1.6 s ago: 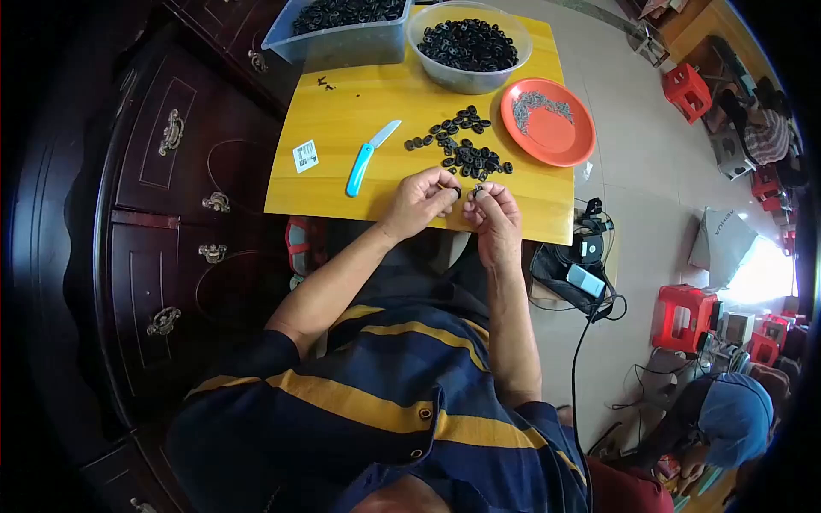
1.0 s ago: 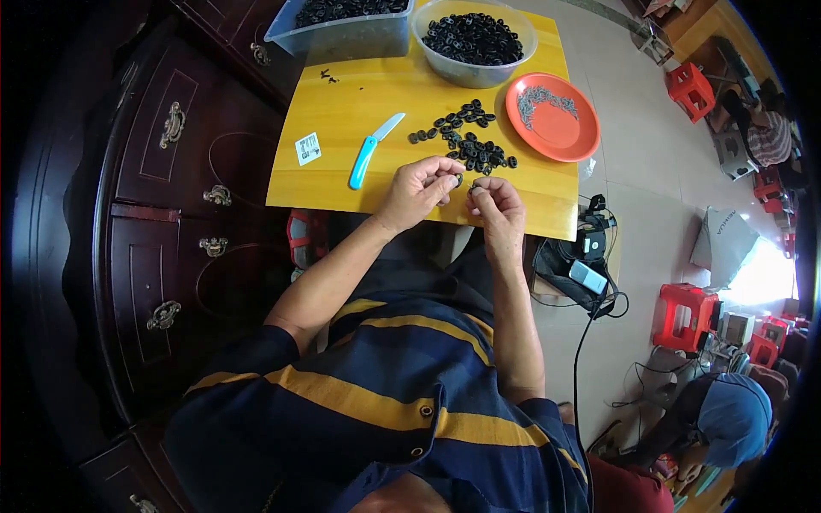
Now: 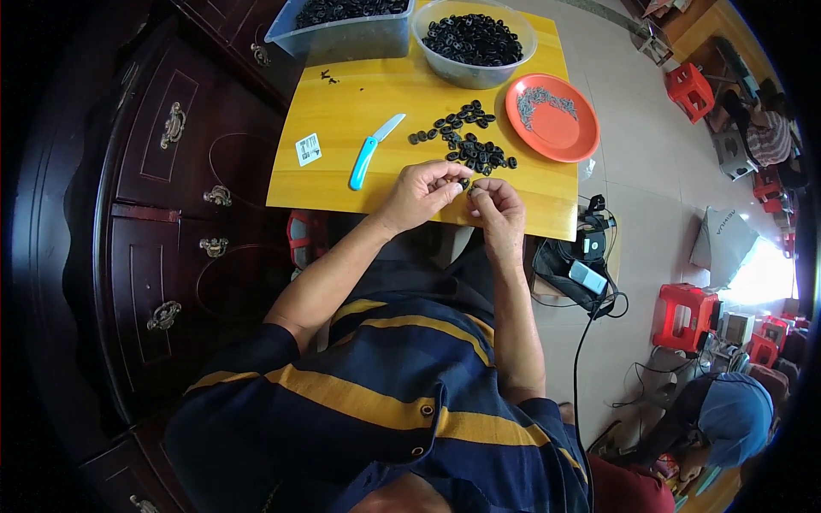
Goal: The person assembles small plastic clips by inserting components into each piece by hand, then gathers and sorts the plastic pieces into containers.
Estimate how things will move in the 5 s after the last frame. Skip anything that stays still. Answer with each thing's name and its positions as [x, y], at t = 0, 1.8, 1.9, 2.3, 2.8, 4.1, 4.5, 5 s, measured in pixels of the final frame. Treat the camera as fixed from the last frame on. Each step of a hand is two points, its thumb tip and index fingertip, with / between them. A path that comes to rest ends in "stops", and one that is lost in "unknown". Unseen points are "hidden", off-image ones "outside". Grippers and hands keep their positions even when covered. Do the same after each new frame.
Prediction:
left hand: [456, 188]/[468, 175] [469, 194]/[480, 162] [470, 194]/[479, 161] [468, 191]/[474, 170] [468, 193]/[473, 172] [463, 183]/[466, 170] [467, 192]/[472, 181] [371, 27]/[375, 16]

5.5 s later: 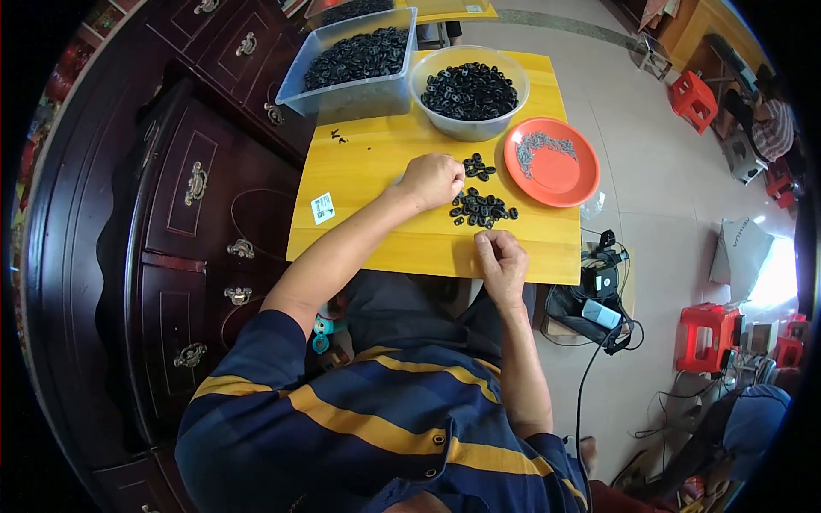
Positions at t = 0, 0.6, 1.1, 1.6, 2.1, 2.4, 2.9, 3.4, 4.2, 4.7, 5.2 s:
small black plastic clip insert: hidden hidden hidden hidden [510, 222] [496, 236] [488, 236] [487, 236] [485, 236] [485, 235] [497, 232]
left hand: [459, 181]/[457, 182] [462, 182]/[460, 181] [444, 199]/[442, 199] [426, 253]/[431, 253] [442, 251]/[448, 250] [457, 246]/[464, 241] [475, 232]/[479, 217] [476, 234]/[478, 217] [477, 232]/[479, 218] [476, 233]/[480, 218] [458, 211]/[464, 199]
right hand: [482, 238]/[483, 240] [481, 240]/[481, 240] [508, 224]/[510, 222] [511, 216]/[514, 212] [512, 228]/[518, 227] [500, 237]/[502, 230] [490, 239]/[491, 233] [488, 238]/[489, 234] [487, 239]/[487, 236] [487, 238]/[487, 235] [499, 234]/[500, 230]

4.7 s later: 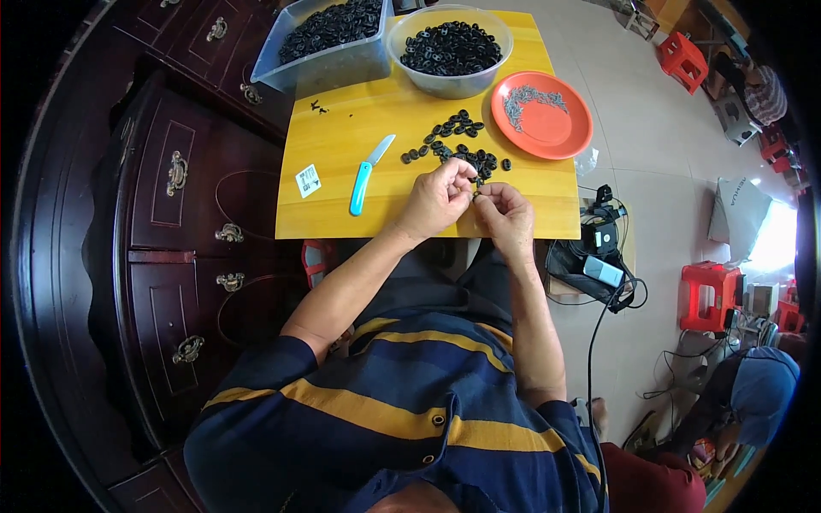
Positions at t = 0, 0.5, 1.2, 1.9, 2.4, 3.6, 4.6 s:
black oval plastic clip shell: hidden hidden [462, 171] [469, 189] [460, 196] [452, 189] [451, 187]
left hand: [468, 192]/[470, 175] [447, 171]/[452, 158] [461, 175]/[463, 170] [461, 192]/[468, 188] [460, 203]/[464, 189] [451, 199]/[453, 182] [450, 194]/[452, 179]

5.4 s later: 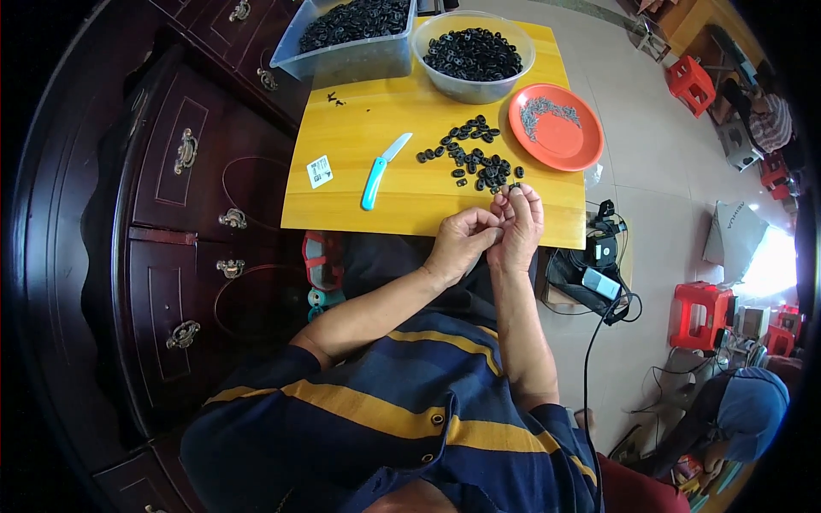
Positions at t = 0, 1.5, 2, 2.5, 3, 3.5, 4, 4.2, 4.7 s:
small black plastic clip insert: [514, 187] [482, 194] [477, 195] hidden hidden hidden hidden hidden hidden
black oval plastic clip shell: hidden [461, 181] [465, 187] [471, 190] stops
left hand: [498, 230]/[499, 224] [459, 187]/[466, 173] [463, 195]/[468, 177] [465, 196]/[476, 182] [477, 202]/[482, 172] [476, 201]/[480, 182] stops
right hand: [517, 190]/[520, 186] [485, 195]/[487, 191] [480, 197]/[481, 192] [476, 196]/[475, 192] [485, 190]/[481, 188] [488, 191]/[480, 192] stops

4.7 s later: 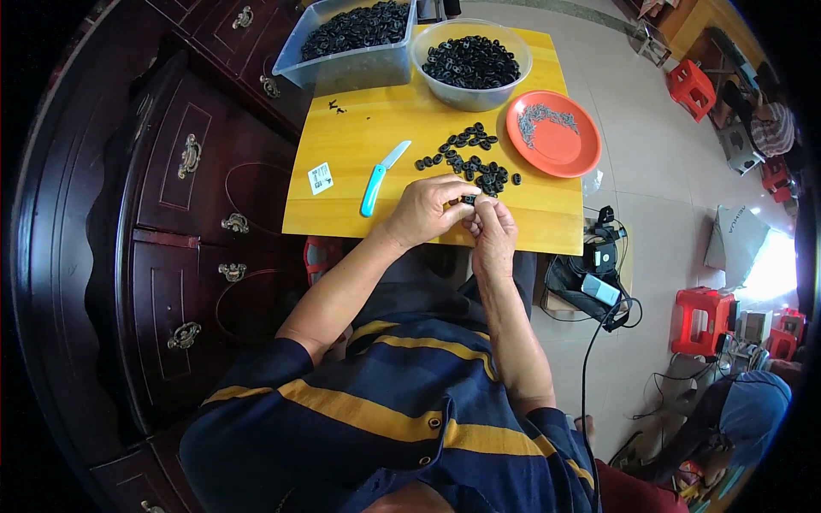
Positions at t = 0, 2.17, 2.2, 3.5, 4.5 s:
left hand: [471, 206]/[476, 190] [487, 183]/[482, 177] [486, 182]/[481, 178] [467, 203]/[468, 202] [495, 207]/[498, 202]
right hand: [481, 199]/[474, 204] [520, 198]/[512, 201] [520, 198]/[511, 201] [515, 199]/[509, 207] [506, 203]/[501, 203]

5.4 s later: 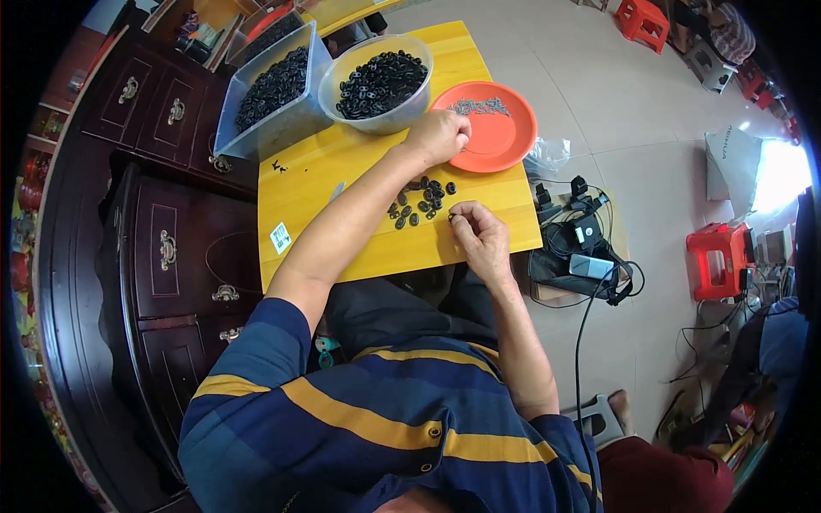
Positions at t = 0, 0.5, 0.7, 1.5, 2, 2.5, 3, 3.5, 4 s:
left hand: [464, 143]/[463, 142] [461, 146]/[460, 144] [465, 152]/[463, 147] [439, 177]/[443, 172] [429, 216]/[430, 203] [425, 217]/[426, 206] [428, 217]/[429, 205] [421, 217]/[423, 204] [430, 204]/[427, 197]

